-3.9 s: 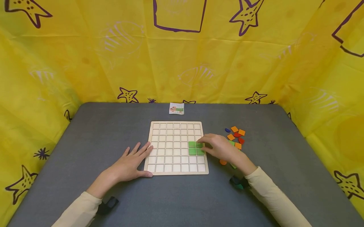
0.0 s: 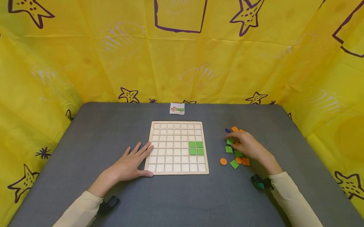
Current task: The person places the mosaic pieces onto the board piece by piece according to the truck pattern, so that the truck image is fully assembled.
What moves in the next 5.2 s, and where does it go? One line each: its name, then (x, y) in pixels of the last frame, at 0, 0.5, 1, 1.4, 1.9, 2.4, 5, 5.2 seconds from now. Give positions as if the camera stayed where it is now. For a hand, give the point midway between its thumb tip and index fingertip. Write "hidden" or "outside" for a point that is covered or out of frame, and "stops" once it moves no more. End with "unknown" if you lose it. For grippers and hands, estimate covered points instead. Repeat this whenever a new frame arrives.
green square tile: (230, 142) (226, 140) (221, 137) (215, 137) (210, 136) (205, 136) (185, 144) (185, 144)
right hand: (227, 143) (224, 142) (219, 139) (213, 138) (207, 138) (203, 139) (181, 146) (180, 147)

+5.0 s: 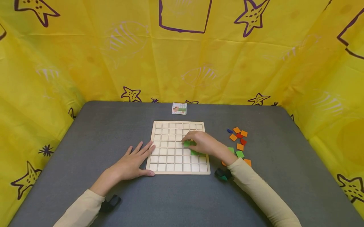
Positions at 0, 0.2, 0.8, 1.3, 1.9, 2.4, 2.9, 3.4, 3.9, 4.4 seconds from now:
right hand: (183, 146) (182, 147) (188, 146) (197, 145) (207, 144) (215, 146) (222, 147) (226, 149) stops

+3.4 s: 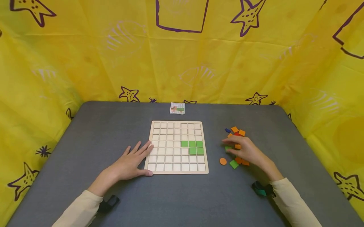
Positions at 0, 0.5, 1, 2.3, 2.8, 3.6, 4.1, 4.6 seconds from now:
green square tile: (228, 149) (228, 149) (228, 149) (212, 144) (207, 144) (196, 147) (190, 148) (185, 151)
right hand: (223, 148) (225, 150) (225, 150) (209, 146) (204, 146) (192, 149) (186, 151) (181, 152)

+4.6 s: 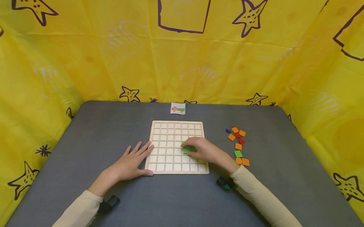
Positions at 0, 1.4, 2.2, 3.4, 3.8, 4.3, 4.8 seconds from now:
green square tile: (234, 165) (234, 165) (234, 165) (234, 164) (234, 163) (231, 161) (224, 154)
right hand: (182, 152) (201, 150) (220, 153) (231, 166) (230, 165) (227, 163) (222, 156)

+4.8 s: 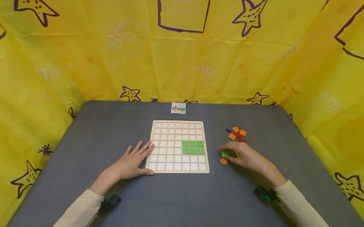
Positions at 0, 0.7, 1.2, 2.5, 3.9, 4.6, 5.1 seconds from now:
green square tile: (224, 154) (211, 148) (200, 147) (186, 144) (178, 143) stops
right hand: (222, 156) (207, 149) (197, 149) (181, 147) (174, 145) (190, 142) (202, 142)

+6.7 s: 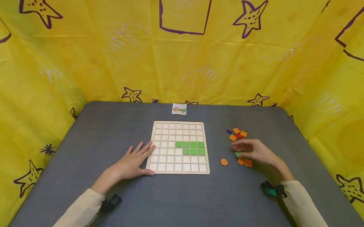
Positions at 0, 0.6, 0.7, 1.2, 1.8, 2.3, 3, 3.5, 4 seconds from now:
green square tile: (238, 154) (239, 154) (239, 154) (238, 154) (236, 153) (234, 148) (222, 145) (214, 144) (206, 144)
right hand: (234, 152) (239, 153) (239, 153) (238, 154) (233, 154) (231, 148) (221, 146) (212, 145) (203, 145)

